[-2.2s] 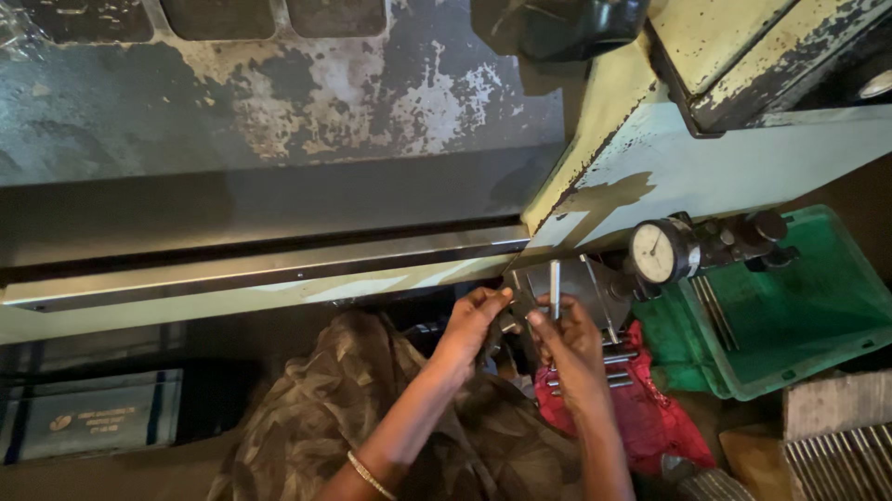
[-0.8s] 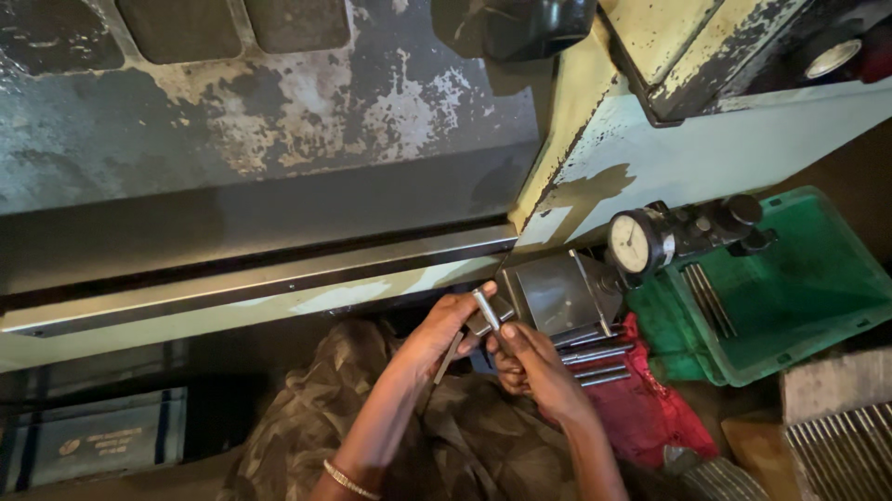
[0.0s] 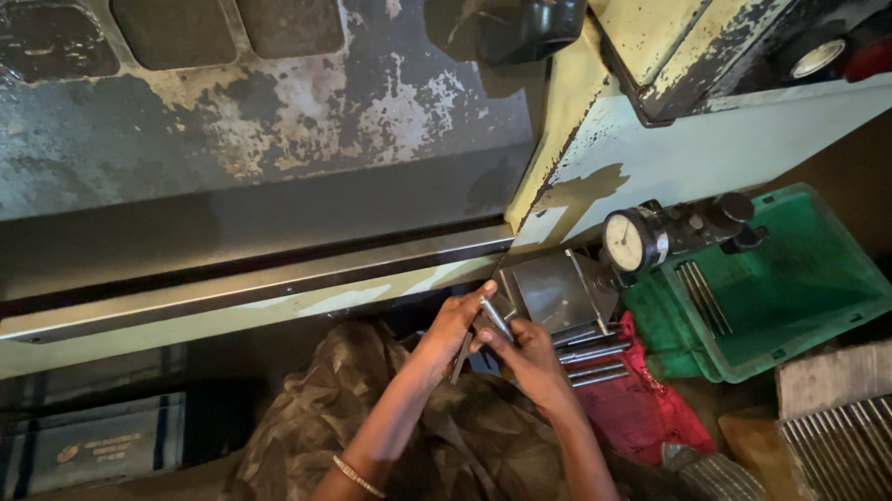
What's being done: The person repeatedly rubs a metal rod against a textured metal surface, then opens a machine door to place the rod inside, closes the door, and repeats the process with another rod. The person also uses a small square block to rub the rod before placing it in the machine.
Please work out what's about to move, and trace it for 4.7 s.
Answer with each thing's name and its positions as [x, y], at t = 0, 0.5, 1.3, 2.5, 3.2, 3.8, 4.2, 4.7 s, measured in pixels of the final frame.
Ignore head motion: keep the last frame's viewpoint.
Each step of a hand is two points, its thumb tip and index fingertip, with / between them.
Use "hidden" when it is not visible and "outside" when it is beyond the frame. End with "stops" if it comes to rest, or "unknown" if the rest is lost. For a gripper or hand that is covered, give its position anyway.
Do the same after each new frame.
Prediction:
steel rod: [498, 321] [541, 315] [496, 314] [539, 306] [630, 297] [663, 309] [731, 301] hidden
small square metal gauge block: [482, 320] [482, 314] [485, 302] [522, 334] hidden hidden hidden hidden
left hand: [490, 285]/[493, 318] [474, 280]/[485, 314] [456, 269]/[472, 284] [521, 307]/[523, 311] [601, 280]/[610, 266] [589, 285]/[595, 271] [620, 331]/[640, 308] [630, 395]/[630, 390]
right hand: [486, 335]/[481, 339] [512, 313]/[514, 332] [481, 321]/[492, 318] [535, 323]/[532, 314] [627, 300]/[634, 284] [662, 321]/[669, 307] [727, 309]/[743, 299] [682, 307]/[679, 301]

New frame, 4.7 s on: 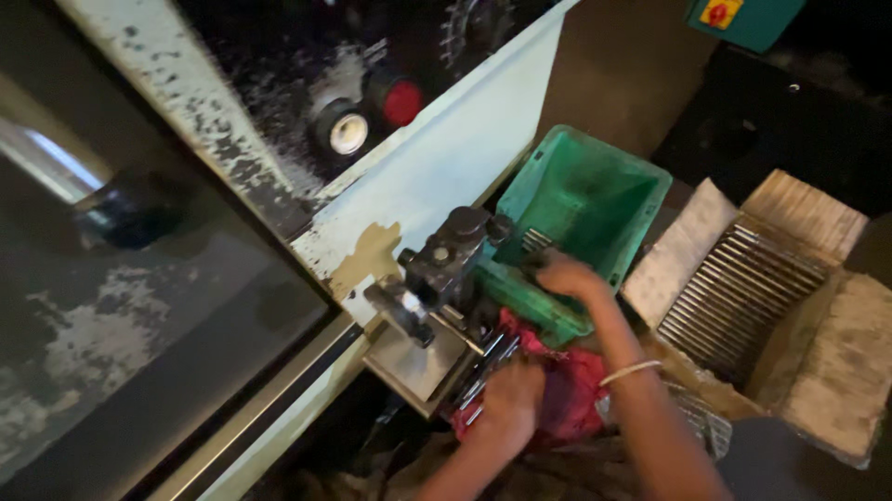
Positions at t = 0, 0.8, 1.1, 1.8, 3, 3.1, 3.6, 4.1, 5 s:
steel rod: hidden [536, 383] [523, 390] [458, 437] [413, 434] [427, 413] [404, 410] outside outside
left hand: [529, 379]/[527, 373] [534, 402]/[521, 384] [517, 396]/[516, 384] [436, 462]/[448, 447] [365, 477]/[393, 470] [354, 456]/[381, 432] [209, 446]/[228, 397] outside outside
right hand: [526, 273]/[525, 266] [555, 258]/[535, 257] [536, 291]/[532, 290] [466, 408]/[472, 397] [425, 394]/[399, 427] [435, 379]/[406, 409] [399, 392]/[353, 384] outside outside

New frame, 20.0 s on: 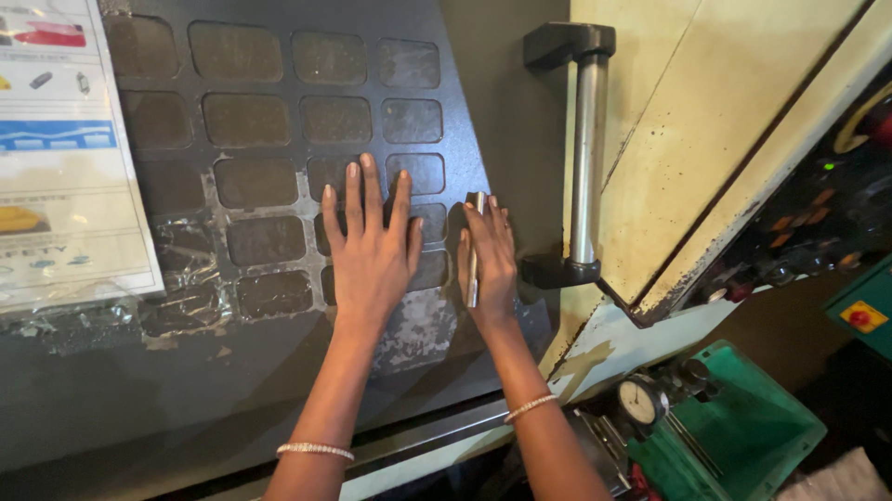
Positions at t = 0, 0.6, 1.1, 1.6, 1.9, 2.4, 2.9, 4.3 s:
steel rod: [474, 250] [490, 270] [631, 342] [629, 348] [618, 353] [533, 349] [430, 329] [243, 210]
grey sliding machine door with grid window: [270, 237] [270, 237] [270, 237] [264, 250] [233, 246] [58, 261] outside outside
left hand: [418, 219]/[401, 173] [439, 226]/[439, 185] [602, 201]/[562, 181] [585, 205]/[558, 196] [568, 208]/[540, 199] [444, 218]/[397, 201] [165, 185]/[153, 191] outside
right hand: [466, 231]/[469, 205] [479, 251]/[491, 219] [630, 304]/[623, 291] [637, 317]/[628, 314] [623, 319]/[615, 308] [535, 316]/[523, 307] [436, 298]/[407, 310] [243, 185]/[238, 193]

